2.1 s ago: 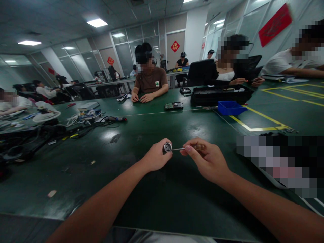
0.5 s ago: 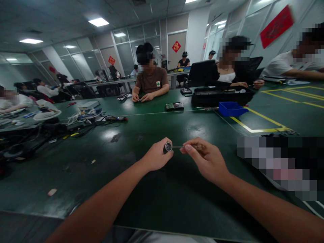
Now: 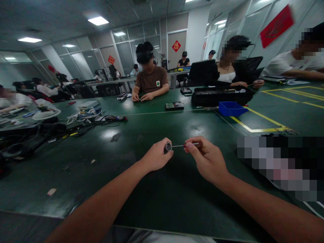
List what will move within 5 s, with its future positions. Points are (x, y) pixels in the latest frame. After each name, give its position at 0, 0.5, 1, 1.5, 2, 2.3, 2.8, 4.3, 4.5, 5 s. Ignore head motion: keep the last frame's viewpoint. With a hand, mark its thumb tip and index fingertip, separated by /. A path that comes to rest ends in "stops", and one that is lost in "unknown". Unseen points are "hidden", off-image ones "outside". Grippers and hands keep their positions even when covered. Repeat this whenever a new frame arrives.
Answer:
small screwdriver: (188, 145) (187, 143) (189, 141) (188, 142) (189, 139) (189, 138) (188, 140) (188, 139) (188, 140) (187, 143)
right hand: (187, 143)/(185, 144) (189, 139)/(185, 142) (194, 133)/(190, 138) (190, 139)/(187, 142) (193, 133)/(191, 135) (196, 131)/(192, 134) (191, 138)/(188, 137) (192, 133)/(190, 136) (191, 134)/(189, 137) (189, 140)/(185, 143)

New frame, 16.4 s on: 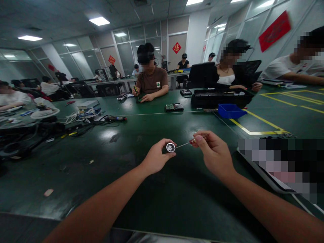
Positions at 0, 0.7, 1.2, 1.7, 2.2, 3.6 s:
left hand: (175, 154)/(176, 145) (175, 154)/(176, 143) (175, 154)/(176, 144) (174, 153)/(176, 143) (173, 153)/(175, 143) (173, 158)/(173, 152)
right hand: (194, 136)/(193, 137) (194, 137)/(192, 139) (192, 140)/(188, 146) (195, 134)/(191, 136) stops

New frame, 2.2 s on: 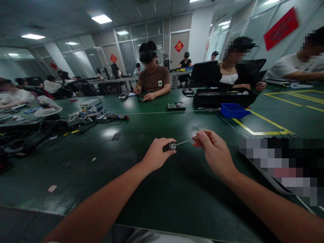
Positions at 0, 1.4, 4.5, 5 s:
left hand: (175, 151)/(177, 142) (175, 157)/(175, 151) unknown
right hand: (199, 132)/(195, 136) (196, 136)/(193, 137) (192, 137)/(190, 140) (192, 137)/(190, 140)

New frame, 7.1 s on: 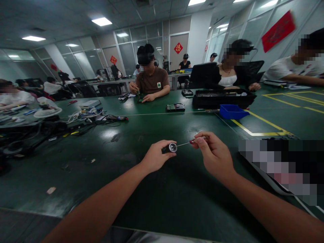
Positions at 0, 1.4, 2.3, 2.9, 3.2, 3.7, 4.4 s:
right hand: (197, 138)/(194, 138) (197, 134)/(192, 138) (195, 136)/(192, 137) (196, 134)/(192, 138) (194, 137)/(190, 138) (193, 141)/(188, 141) (197, 134)/(192, 139)

